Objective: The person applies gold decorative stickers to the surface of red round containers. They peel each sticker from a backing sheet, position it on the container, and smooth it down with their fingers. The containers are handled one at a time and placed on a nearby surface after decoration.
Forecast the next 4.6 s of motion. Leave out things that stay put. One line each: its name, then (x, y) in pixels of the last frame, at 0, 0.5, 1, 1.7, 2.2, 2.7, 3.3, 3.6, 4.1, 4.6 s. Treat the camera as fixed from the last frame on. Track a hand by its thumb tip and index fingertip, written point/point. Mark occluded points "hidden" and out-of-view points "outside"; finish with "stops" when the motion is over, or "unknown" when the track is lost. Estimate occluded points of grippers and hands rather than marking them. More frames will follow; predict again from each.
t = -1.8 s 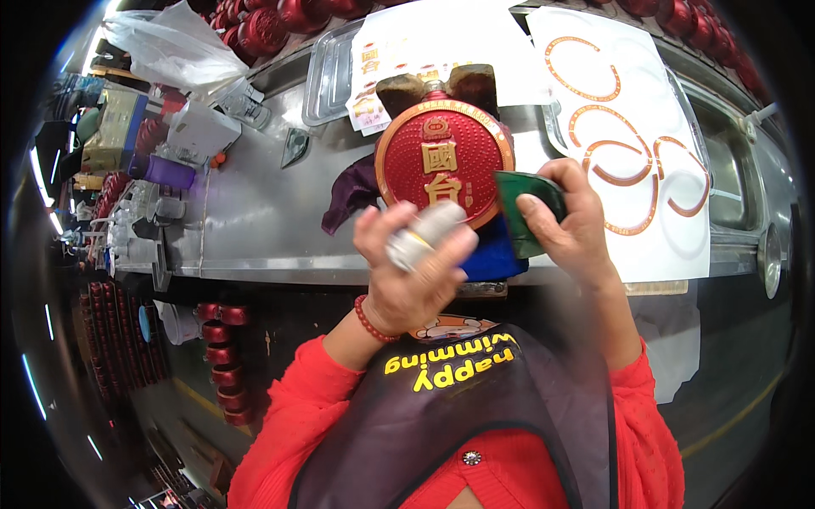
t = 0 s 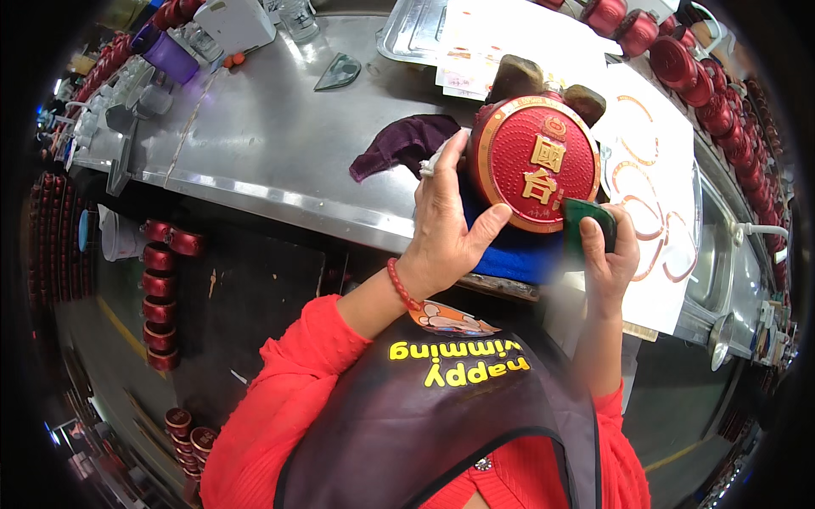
green scraper: (588, 224) (589, 223) (591, 224) (594, 224) (592, 229) (608, 198) (612, 214) (604, 203) (591, 222) (593, 234)
purple cloth: (402, 144) (402, 144) (402, 144) (402, 144) (402, 144) (402, 144) (431, 139) (453, 103) (483, 205) (589, 135)
left hand: (506, 212)/(455, 135) (518, 282)/(512, 209) (506, 212)/(457, 137) (509, 203)/(465, 134) (527, 274)/(504, 176) (555, 145)/(560, 102) (411, 163)/(413, 139) (457, 126)/(452, 101) (496, 248)/(525, 236) (596, 204)/(597, 199)
right hand: (582, 218)/(591, 216) (584, 220)/(590, 215) (584, 221)/(591, 218) (587, 222)/(595, 217) (586, 224)/(595, 221) (606, 188)/(607, 190) (620, 217)/(616, 207) (604, 226)/(611, 189) (580, 225)/(591, 179) (583, 239)/(596, 201)

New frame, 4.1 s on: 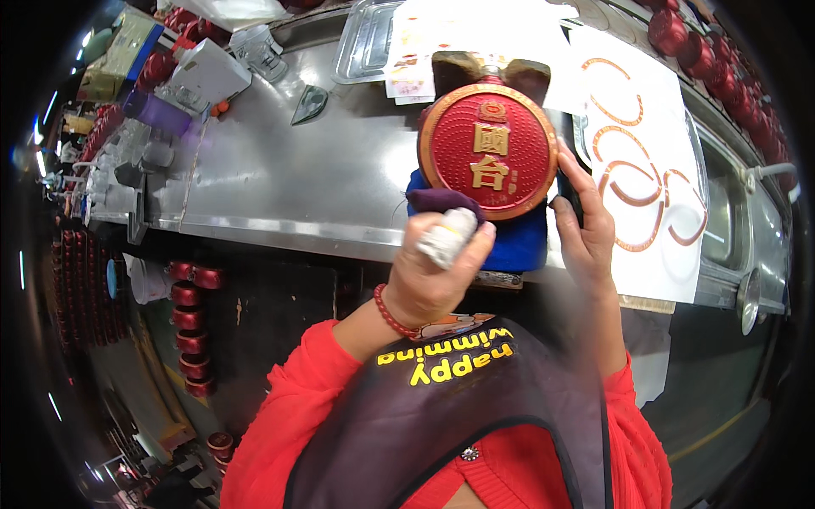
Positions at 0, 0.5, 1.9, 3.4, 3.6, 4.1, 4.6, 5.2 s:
red round bottle: (488, 150) (488, 150) (488, 150) (488, 150) (488, 150) (488, 150) (505, 147) (392, 294)
green scraper: (569, 197) (579, 209) (539, 206) hidden hidden hidden (577, 205) (574, 204)
purple cloth: (443, 204) (540, 107) (523, 141) hidden hidden hidden (360, 155) (360, 155)
left hand: (471, 242)/(492, 226) (566, 177)/(567, 172) (512, 186)/(525, 176) (533, 127)/(535, 121) (548, 222)/(546, 213) (438, 177)/(437, 150) (483, 57)/(492, 86) (423, 185)/(405, 154)
right hand: (559, 203)/(559, 153) (569, 217)/(576, 174) (523, 217)/(551, 160) (532, 231)/(550, 176) (558, 216)/(575, 173) (553, 216)/(561, 147) (565, 204)/(579, 159) (561, 201)/(566, 149)

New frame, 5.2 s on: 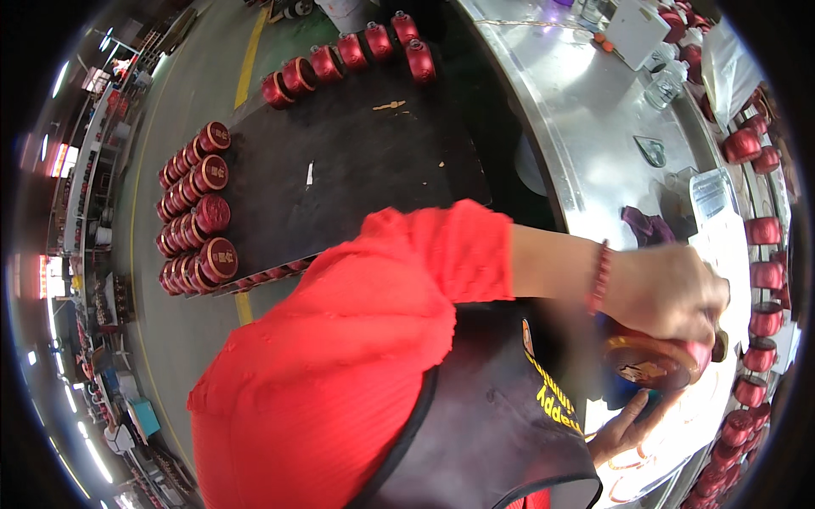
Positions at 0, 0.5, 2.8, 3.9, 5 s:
red round bottle: (656, 354) (369, 84) (439, 34) hidden hidden
red round bottle: hidden hidden (752, 398) (676, 338) (677, 337)
green scraper: (647, 405) (674, 349) hidden hidden hidden
left hand: (700, 340)/(703, 313) (366, 61)/(357, 63) (726, 319)/(740, 283) (676, 325)/(680, 288) unknown
right hand: (649, 396)/(678, 384) (675, 353)/(702, 327) unknown

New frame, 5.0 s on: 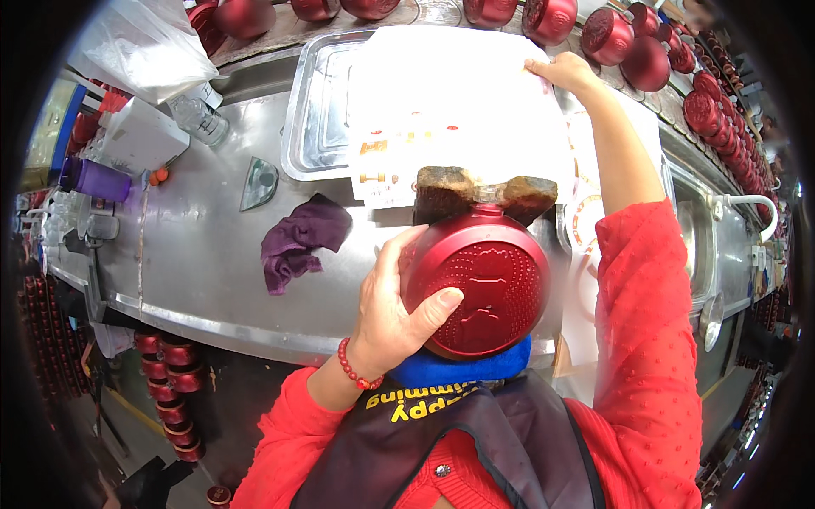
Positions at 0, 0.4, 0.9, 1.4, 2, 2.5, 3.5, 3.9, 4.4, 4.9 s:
red round bottle: (477, 285) (477, 285) (488, 320) (488, 320) (478, 288) (480, 309) (477, 293) (478, 292) stops
green scraper: hidden hidden hidden hidden hidden hidden (525, 253) (525, 254) (524, 248) (550, 264)
gold character sticker: hidden (578, 82) (606, 187) (605, 241) (604, 160) (494, 292) (483, 292) stops
right hand: (526, 64)/(550, 74) (589, 83)/(594, 87) (616, 208)/(636, 199) (618, 239)/(625, 232) (616, 154)/(621, 151) (519, 257)/(532, 250) (494, 251)/(512, 240) (491, 251)/(509, 240) (498, 239)/(511, 224) (521, 260)/(532, 223)

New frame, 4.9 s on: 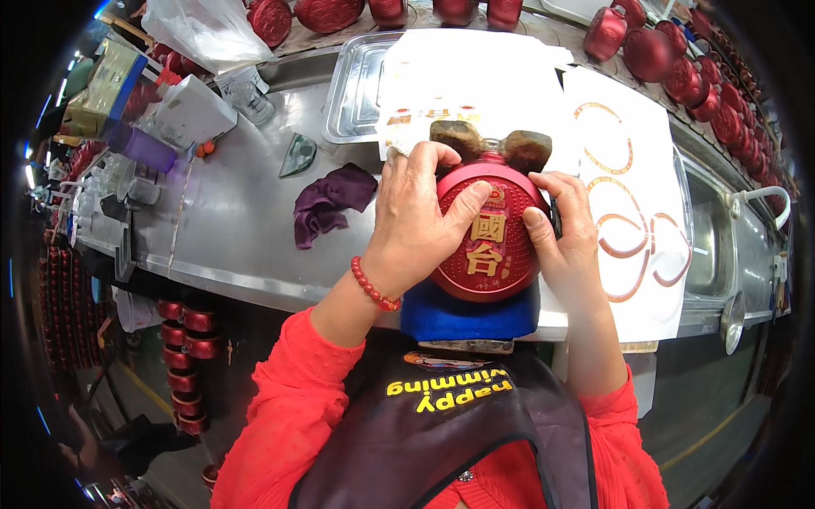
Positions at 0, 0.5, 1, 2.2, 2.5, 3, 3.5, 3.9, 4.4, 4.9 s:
red round bottle: (488, 230) (487, 231) (486, 231) (486, 227) (486, 228) (485, 219) (483, 228) (472, 227) (455, 242) (463, 236)
green scraper: (553, 216) (553, 217) hidden hidden (566, 207) (552, 293) (487, 167) hidden hidden hidden
gold character sticker: (488, 234) (486, 234) (488, 234) (489, 232) (488, 233) (491, 218) (487, 234) stops
gold ring sticker: (604, 137) (604, 137) (604, 137) (604, 137) (604, 137) (604, 137) (604, 137) (604, 137) (589, 133) (588, 130)
left hand: (484, 189)/(450, 160) (485, 185)/(450, 163) (465, 170)/(451, 157) (464, 176)/(451, 158) (478, 240)/(433, 162) (485, 307)/(504, 260) (466, 295)/(405, 218) (456, 299)/(396, 222) (449, 308)/(387, 230) (452, 306)/(389, 218)
right hand: (524, 210)/(535, 180) (518, 207)/(533, 181) (498, 197)/(532, 175) (499, 202)/(534, 174) (537, 209)/(554, 168) (529, 296)/(541, 287) (489, 206)/(481, 192) (623, 190)/(609, 167) (580, 109)/(564, 96) (594, 113)/(603, 113)

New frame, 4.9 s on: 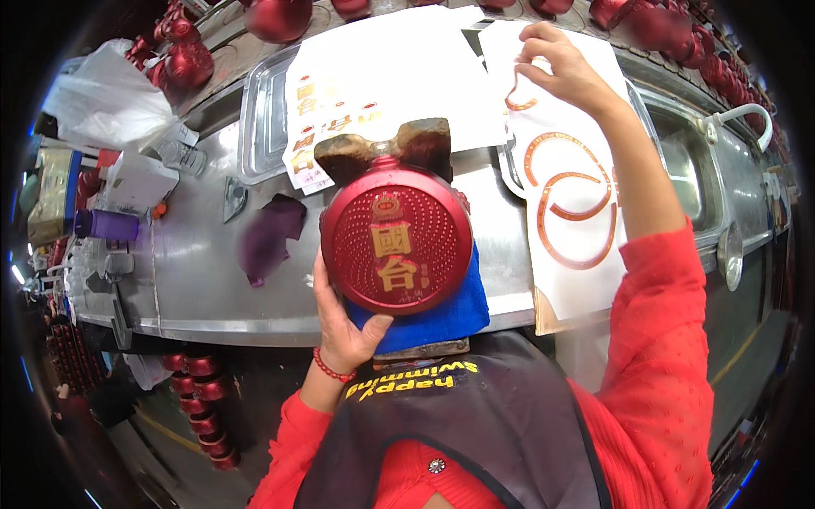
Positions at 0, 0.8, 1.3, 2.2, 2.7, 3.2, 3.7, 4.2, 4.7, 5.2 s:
green scraper: hidden hidden hidden (468, 172) (474, 169) (472, 169) (465, 169) (462, 169) (455, 168) (431, 169)
gold ring sticker: (517, 87) (437, 275) (431, 241) (373, 184) (370, 181) (368, 182) (367, 183) (366, 183) (360, 183) (339, 196)
left hand: (391, 318)/(315, 244) (364, 236)/(367, 230) (357, 193)/(341, 199) (352, 179)/(341, 188) (352, 178)/(342, 198) (354, 182)/(342, 201) (352, 185)/(341, 199) (355, 186)/(342, 199) (356, 185)/(343, 201) (344, 198)/(330, 216)
right hand: (518, 68)/(528, 64) (438, 205)/(465, 210) (428, 175)/(449, 175) (443, 216)/(405, 181) (454, 214)/(414, 173) (461, 213)/(414, 172) (440, 211)/(412, 172) (444, 211)/(412, 171) (441, 212)/(404, 172) (418, 213)/(383, 179)

